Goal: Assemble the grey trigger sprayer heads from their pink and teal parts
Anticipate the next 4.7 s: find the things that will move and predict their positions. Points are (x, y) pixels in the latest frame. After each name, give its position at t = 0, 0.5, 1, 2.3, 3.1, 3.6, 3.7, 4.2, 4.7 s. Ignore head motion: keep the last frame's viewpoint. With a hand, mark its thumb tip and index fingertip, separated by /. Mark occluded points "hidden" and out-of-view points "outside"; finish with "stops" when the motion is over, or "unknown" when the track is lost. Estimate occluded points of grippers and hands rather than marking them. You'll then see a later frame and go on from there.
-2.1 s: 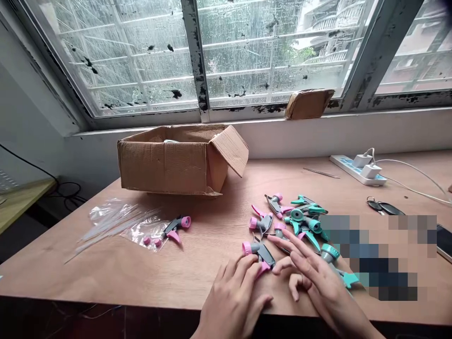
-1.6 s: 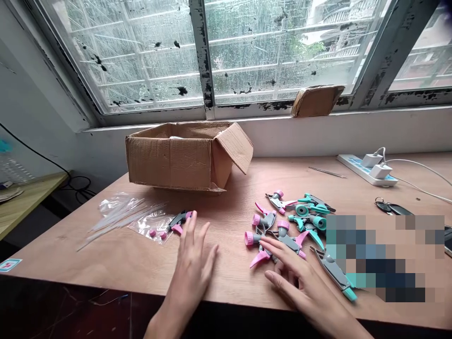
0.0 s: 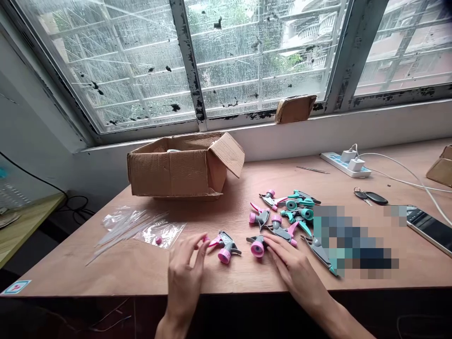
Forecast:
grey and pink sprayer head: (260, 244) (277, 223) (277, 242) (275, 245) (276, 249) (269, 249) (268, 251) (266, 259) (264, 257)
small pink nozzle cap: (206, 238) (263, 243) (261, 247) (260, 249) (260, 252) (271, 257) (270, 260) (282, 251) (281, 249)
left hand: (209, 245)/(209, 236) (267, 242)/(265, 247) (267, 247)/(262, 248) (268, 252)/(263, 238) (262, 244)/(272, 241) (269, 252)/(280, 269) (267, 251)/(280, 259) (263, 246)/(258, 247) (263, 246)/(261, 237)
right hand: (272, 251)/(259, 240) (287, 231)/(281, 240) (277, 247)/(274, 253) (276, 249)/(273, 262) (275, 252)/(272, 261) (280, 245)/(270, 237) (280, 247)/(270, 240) (277, 254)/(274, 239) (278, 251)/(277, 248)

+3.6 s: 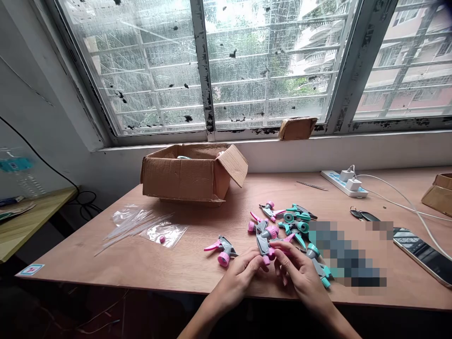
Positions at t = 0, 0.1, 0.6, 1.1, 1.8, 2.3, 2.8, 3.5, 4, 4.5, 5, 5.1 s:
grey and pink sprayer head: (263, 245) (262, 246) (259, 253) (258, 252) (259, 252) (260, 253) (261, 257) (261, 258) (258, 253) (259, 256) (257, 252) (257, 252)
small pink nozzle cap: (266, 261) (265, 263) (276, 256) (275, 255) (274, 256) (276, 258) (276, 262) (274, 259) (273, 258) stops
left hand: (264, 256)/(274, 274) (263, 255)/(274, 265) (259, 251)/(255, 253) (260, 250)/(258, 243) (260, 250)/(258, 246) (260, 250)/(260, 248) (262, 255)/(262, 250) (263, 258)/(263, 256) (258, 250)/(258, 251) (262, 254)/(259, 252) (258, 249)/(256, 247) (257, 249)/(255, 248)
right hand: (275, 252)/(267, 246) (275, 254)/(267, 248) (272, 260)/(270, 247) (273, 257)/(272, 256) (272, 259)/(269, 259) (272, 261)/(268, 260) (275, 258)/(282, 282) (275, 257)/(279, 279) (271, 260)/(269, 256) (271, 259)/(272, 273) (271, 260)/(268, 254) (270, 261)/(268, 255)

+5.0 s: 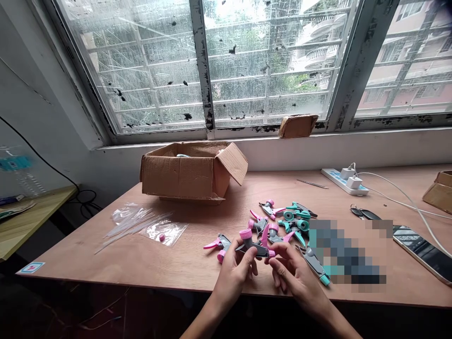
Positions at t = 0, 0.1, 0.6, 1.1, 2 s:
left hand: (257, 247)/(255, 245) (256, 247)/(255, 246) (265, 257)/(261, 246) (259, 247)/(257, 247) (259, 247)/(257, 247)
right hand: (270, 258)/(267, 252) (269, 259)/(268, 253) (276, 253)/(284, 278) (269, 258)/(267, 258) (269, 259)/(264, 259)

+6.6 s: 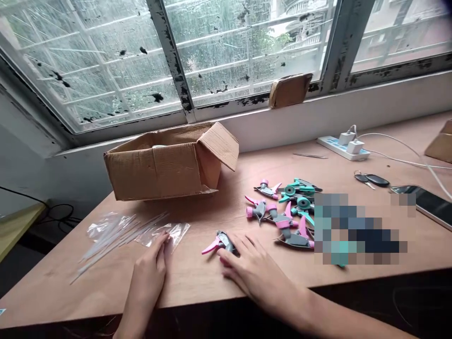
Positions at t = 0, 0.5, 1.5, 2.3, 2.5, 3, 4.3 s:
grey and pink sprayer head: (226, 243) (259, 243) (261, 244) (262, 245) stops
small pink nozzle cap: (167, 235) (170, 225) (241, 241) (248, 236) (248, 236) (248, 238) (246, 239)
left hand: (166, 245)/(173, 236) (171, 239)/(176, 231) (240, 227)/(240, 240) (251, 234)/(247, 236) (248, 233)/(251, 233) (246, 229)/(250, 241) (242, 230)/(243, 233)
right hand: (227, 271)/(219, 258) (260, 265)/(253, 248) (268, 269)/(261, 251) (270, 270)/(263, 252) (272, 268)/(265, 252) (272, 268)/(265, 251) (274, 262)/(266, 249)

